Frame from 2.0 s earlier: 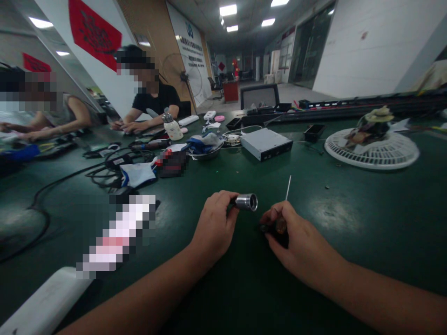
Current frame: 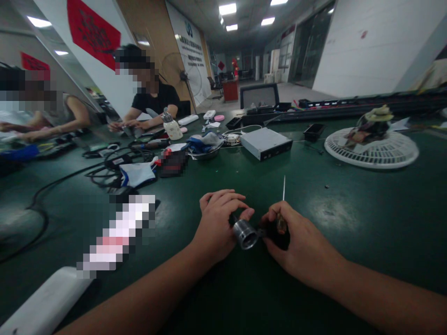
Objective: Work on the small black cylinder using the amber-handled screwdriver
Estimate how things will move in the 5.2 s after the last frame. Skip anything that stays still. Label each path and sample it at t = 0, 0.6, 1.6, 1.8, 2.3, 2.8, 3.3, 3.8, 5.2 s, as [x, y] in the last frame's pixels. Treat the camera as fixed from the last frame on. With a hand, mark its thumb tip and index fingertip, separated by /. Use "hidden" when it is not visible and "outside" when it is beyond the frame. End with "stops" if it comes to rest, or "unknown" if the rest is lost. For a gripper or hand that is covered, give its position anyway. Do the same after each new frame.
small black cylinder: [242, 231] [232, 216] [235, 204] [233, 197] [234, 197] [235, 197] [237, 198] [247, 212] [254, 231]
amber-handled screwdriver: [282, 209] [285, 205] [285, 206] [276, 214] [274, 220] [273, 221] [278, 216] [299, 201] [289, 206]
small dark round disc: [261, 233] hidden [249, 231] [249, 231] [249, 231] [250, 232] [259, 227] [268, 221] [265, 234]
left hand: [251, 211]/[250, 211] [236, 204]/[241, 201] [231, 210]/[235, 197] [236, 205]/[236, 197] [243, 202]/[237, 197] [243, 201]/[239, 198] [246, 204]/[241, 198] [251, 219]/[251, 206] [259, 236]/[264, 225]
right hand: [272, 239]/[268, 224] [266, 241]/[272, 225] [270, 238]/[269, 223] [272, 247]/[262, 232] [275, 249]/[261, 239] [275, 252]/[261, 240] [271, 245]/[265, 237] [270, 227]/[285, 219] [266, 233]/[275, 218]

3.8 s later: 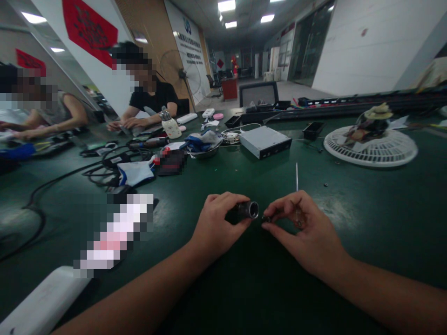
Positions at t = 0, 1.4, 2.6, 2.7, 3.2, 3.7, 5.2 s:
small black cylinder: [246, 210] [252, 229] [238, 208] [239, 208] [239, 210] [239, 210] [242, 214]
amber-handled screwdriver: [298, 199] [288, 204] [282, 214] stops
small dark round disc: [266, 219] [263, 232] [247, 209] [247, 209] [247, 210] [248, 210] [251, 215]
left hand: [250, 217]/[250, 204] [257, 234]/[263, 223] [239, 214]/[242, 204] [239, 214]/[242, 203] [240, 215]/[243, 205] [240, 215]/[244, 206] [242, 218]/[249, 210]
right hand: [269, 225]/[284, 217] [264, 231]/[274, 215] [284, 218]/[269, 215] [284, 217]/[270, 216] [286, 221]/[270, 221] [287, 215]/[272, 217] [285, 209]/[272, 218]

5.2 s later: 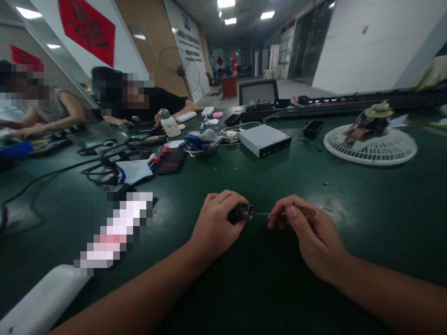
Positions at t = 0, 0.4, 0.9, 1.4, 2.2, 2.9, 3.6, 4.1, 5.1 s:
small black cylinder: [242, 212] [241, 210] [241, 209] [245, 212] [255, 230] [241, 210] [241, 212] [239, 207] [245, 214]
amber-handled screwdriver: [285, 214] [286, 214] [290, 215] [282, 206] [289, 201] [291, 219] [286, 218] [275, 209] [276, 210]
small dark round disc: [250, 213] [250, 210] [263, 224] [259, 222] [264, 231] [251, 209] [265, 216] [263, 218] [261, 221]
left hand: [241, 216]/[248, 208] [243, 215]/[247, 206] [239, 212]/[248, 203] [244, 216]/[251, 208] [262, 237]/[269, 223] [244, 215]/[246, 205] [243, 216]/[247, 207] [241, 212]/[244, 204] [245, 220]/[252, 210]
right hand: [285, 208]/[272, 216] [285, 214]/[268, 215] [281, 215]/[274, 219] [272, 225]/[270, 227] [266, 226]/[275, 221] [295, 224]/[276, 223] [283, 213]/[272, 222] [277, 215]/[265, 220] [272, 225]/[272, 227]

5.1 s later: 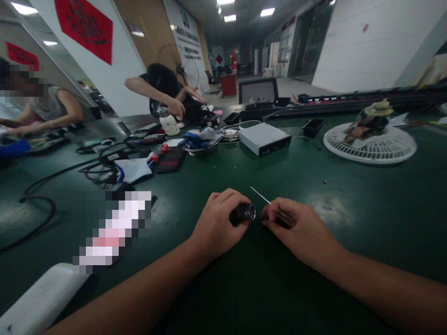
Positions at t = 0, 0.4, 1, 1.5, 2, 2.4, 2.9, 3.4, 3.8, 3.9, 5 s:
small black cylinder: [244, 212] [249, 220] [249, 222] [237, 206] [242, 212] stops
amber-handled screwdriver: [275, 208] [279, 206] [278, 203] [289, 221] [291, 216] [292, 222] [292, 222] [289, 214] [287, 215] [289, 216] [286, 214]
small dark round disc: [260, 219] [259, 218] [259, 221] [245, 206] [250, 212] stops
left hand: [244, 218]/[251, 208] [254, 226]/[258, 214] [255, 226]/[261, 214] [240, 212]/[241, 202] [244, 216]/[246, 207] [244, 217]/[248, 208] stops
right hand: [271, 223]/[271, 225] [269, 221]/[276, 222] [264, 219]/[269, 214] [300, 211]/[273, 223] [280, 210]/[277, 222] [277, 219]/[280, 231] [277, 217]/[280, 231] [273, 208]/[274, 223] [271, 206]/[271, 223] stops

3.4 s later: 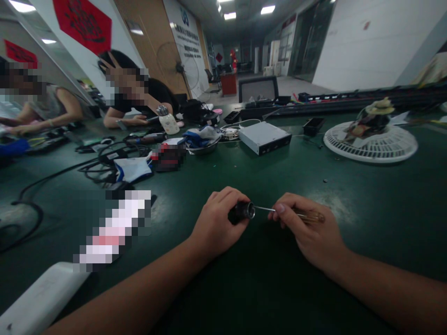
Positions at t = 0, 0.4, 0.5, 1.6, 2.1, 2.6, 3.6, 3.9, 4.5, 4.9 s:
small black cylinder: [242, 210] [241, 209] [242, 210] [242, 210] [237, 205] [231, 201] [250, 222] [249, 227] [234, 211] [239, 214]
amber-handled screwdriver: [290, 213] [288, 214] [289, 215] [286, 213] [284, 216] [264, 229] [288, 202] [282, 205] [283, 221] [285, 229]
small dark round disc: [251, 211] [250, 209] [250, 210] [251, 212] [252, 242] [251, 241] [260, 222] [257, 228] [240, 211] [245, 213]
left hand: [243, 216]/[249, 206] [242, 214]/[248, 205] [242, 214]/[248, 205] [243, 216]/[251, 205] [237, 210]/[244, 200] [234, 206]/[237, 195] [256, 230]/[261, 216] [255, 233]/[264, 222] [236, 216]/[238, 204] [239, 218]/[243, 209]
right hand: [273, 207]/[275, 222] [271, 205]/[271, 222] [272, 204]/[271, 222] [270, 204]/[269, 220] [265, 215]/[263, 227] [260, 249]/[259, 252] [264, 219]/[280, 214] [261, 225]/[270, 215] [300, 211]/[267, 224] [281, 220]/[272, 243]

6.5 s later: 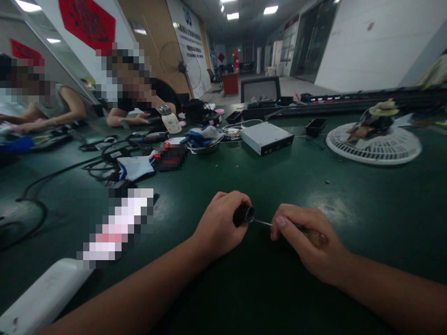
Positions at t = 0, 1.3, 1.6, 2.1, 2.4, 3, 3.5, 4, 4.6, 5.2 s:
small black cylinder: [244, 214] [246, 217] [243, 209] [241, 202] [243, 204] [247, 211] [251, 222] [253, 227] [238, 205] [245, 214]
amber-handled screwdriver: [291, 230] [291, 228] [297, 222] [278, 209] [280, 210] [285, 208] [290, 203] [286, 205] [292, 219] [293, 224]
small dark round disc: [250, 215] [254, 217] [252, 214] [260, 216] [261, 215] [262, 221] [261, 223] [260, 228] [246, 204] [253, 215]
left hand: [243, 219]/[251, 210] [245, 217]/[256, 212] [241, 213]/[253, 202] [243, 207]/[249, 192] [246, 210]/[251, 193] [248, 218]/[256, 204] [254, 228]/[262, 218] [255, 229]/[266, 223] [240, 212]/[243, 199] [244, 220]/[252, 210]
right hand: [277, 219]/[277, 240] [274, 216]/[278, 241] [281, 208]/[287, 234] [270, 218]/[265, 214] [272, 225]/[270, 221] [271, 225]/[276, 219] [268, 220]/[284, 214] [265, 225]/[277, 215] [303, 209]/[271, 223] [287, 215]/[272, 234]

